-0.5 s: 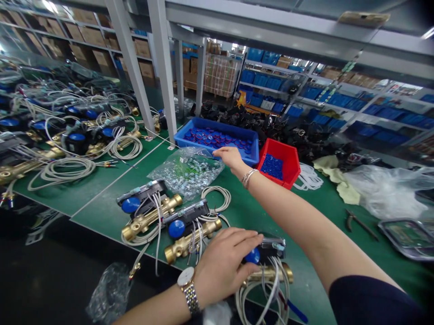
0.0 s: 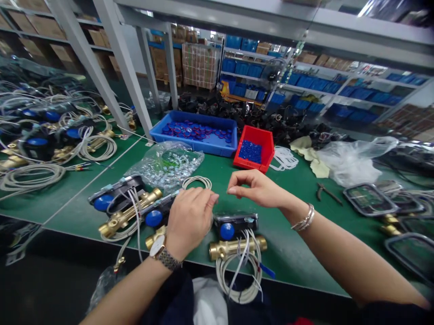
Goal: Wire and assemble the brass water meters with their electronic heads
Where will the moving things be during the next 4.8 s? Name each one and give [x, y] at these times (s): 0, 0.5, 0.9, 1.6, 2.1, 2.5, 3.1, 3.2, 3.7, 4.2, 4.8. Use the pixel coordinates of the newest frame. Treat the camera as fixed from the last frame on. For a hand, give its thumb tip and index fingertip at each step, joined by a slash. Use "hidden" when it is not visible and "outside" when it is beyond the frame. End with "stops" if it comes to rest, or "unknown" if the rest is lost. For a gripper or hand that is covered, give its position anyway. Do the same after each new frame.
brass water meter with black head and coiled cable: [236, 236] [236, 236] [236, 236] [238, 235] [239, 234] [241, 233] [246, 234] [248, 234] [247, 230] [250, 232] [250, 232]
small pale blue seal with green wire: [229, 192] [248, 201] [250, 201] [235, 205] [234, 204] [236, 197] [243, 204] [256, 199] [268, 225] [263, 227] [261, 229]
left hand: [215, 197]/[215, 200] [237, 207]/[231, 217] [232, 216]/[231, 223] [236, 237]/[230, 215] [236, 235]/[231, 215] [236, 234]/[229, 214] [235, 223]/[236, 225] [236, 225]/[238, 229] [250, 238]/[251, 236] [247, 236]/[246, 243] [249, 236]/[250, 245]
right hand: [228, 190]/[235, 193] [245, 201]/[248, 205] [246, 200]/[246, 203] [235, 203]/[236, 206] [233, 204]/[235, 206] [234, 195]/[228, 191] [243, 206]/[241, 204] [251, 202]/[251, 202] [271, 225]/[262, 216] [269, 226]/[256, 219] [264, 234]/[256, 221]

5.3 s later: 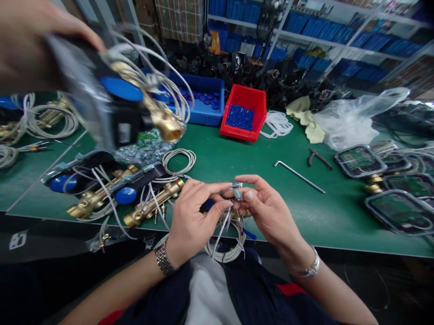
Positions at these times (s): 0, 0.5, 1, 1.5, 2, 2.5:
left hand: [227, 200]/[230, 189] [231, 197]/[234, 191] [224, 199]/[223, 192] [228, 204]/[225, 217] [226, 205]/[223, 220] [226, 206]/[223, 220]
right hand: [242, 191]/[237, 181] [238, 199]/[238, 204] [242, 194]/[243, 204] [241, 196]/[242, 206] [241, 200]/[240, 209] [240, 203]/[239, 210]

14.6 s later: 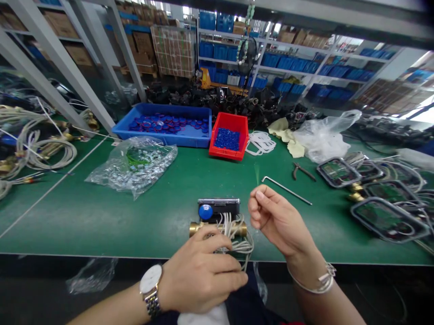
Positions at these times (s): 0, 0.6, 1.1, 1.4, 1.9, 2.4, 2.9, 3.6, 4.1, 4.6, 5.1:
brass water meter with black head and looped cables: [219, 219] [222, 214] [222, 212] [222, 213] [223, 213] [223, 214] [230, 215] stops
small pale blue seal with green wire: [258, 183] [241, 179] [229, 189] [228, 189] [227, 190] [228, 194] [239, 197] [258, 203] [251, 205] [249, 206] [249, 208]
left hand: [238, 278]/[250, 279] [212, 214]/[211, 195] [227, 224]/[217, 194] [227, 226]/[217, 195] [227, 225]/[217, 195] [227, 224]/[216, 195] [226, 204]/[232, 206] [228, 218]/[229, 222] [231, 214]/[230, 220] stops
right hand: [256, 193]/[254, 198] [243, 179]/[241, 181] [230, 186]/[228, 191] [230, 188]/[227, 192] [229, 186]/[227, 192] [228, 194]/[226, 196] [224, 192]/[215, 186] [259, 206]/[253, 194] [258, 203]/[246, 200] [256, 205]/[245, 202] [255, 208]/[245, 202]

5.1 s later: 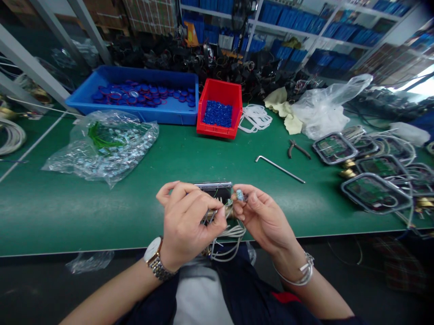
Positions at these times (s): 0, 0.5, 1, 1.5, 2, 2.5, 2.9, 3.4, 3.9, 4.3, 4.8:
small pale blue seal with green wire: [240, 195] [238, 197] [238, 194] [237, 193] [242, 188] [233, 198] [232, 197] [230, 198] [230, 199] [235, 193] [238, 192]
left hand: [220, 205]/[220, 213] [221, 204]/[219, 214] [223, 204]/[224, 208] [220, 201]/[219, 207] [217, 197]/[215, 198] [229, 197]/[233, 188] [226, 196]/[231, 192] [226, 197]/[233, 196] [225, 196]/[231, 195] [224, 197]/[220, 190] [217, 203]/[217, 212]
right hand: [247, 195]/[235, 188] [242, 202]/[234, 191] [244, 196]/[234, 188] [244, 192]/[232, 187] [247, 188]/[236, 183] [239, 186]/[233, 182] [237, 199]/[236, 206] [233, 199]/[231, 211] [233, 200]/[233, 213] [237, 197]/[235, 208] [241, 199]/[242, 210]

